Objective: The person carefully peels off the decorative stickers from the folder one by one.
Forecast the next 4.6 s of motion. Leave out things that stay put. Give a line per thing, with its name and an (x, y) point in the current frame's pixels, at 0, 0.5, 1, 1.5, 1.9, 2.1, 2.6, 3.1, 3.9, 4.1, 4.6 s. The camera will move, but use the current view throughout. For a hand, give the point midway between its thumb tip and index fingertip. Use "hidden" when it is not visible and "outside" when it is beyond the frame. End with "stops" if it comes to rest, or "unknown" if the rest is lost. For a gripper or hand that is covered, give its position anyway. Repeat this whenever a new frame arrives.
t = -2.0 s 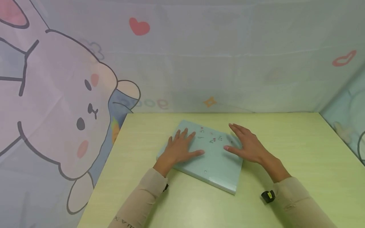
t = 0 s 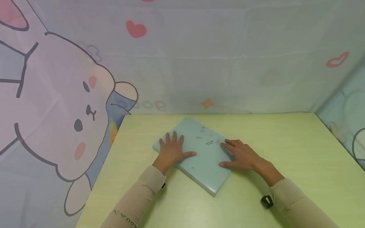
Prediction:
left hand: (187, 142) (183, 139) (184, 138) (194, 143) stops
right hand: (217, 151) (218, 155) (219, 153) (217, 145) stops

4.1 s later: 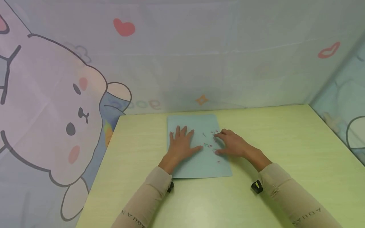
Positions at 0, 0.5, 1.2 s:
right hand: (212, 143) (212, 142) (213, 130)

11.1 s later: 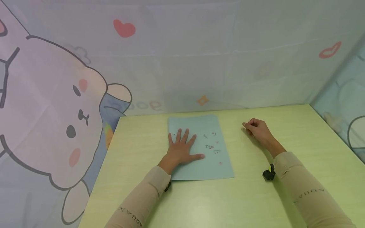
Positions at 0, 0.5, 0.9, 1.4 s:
right hand: (240, 125) (231, 124) (217, 126) (213, 132)

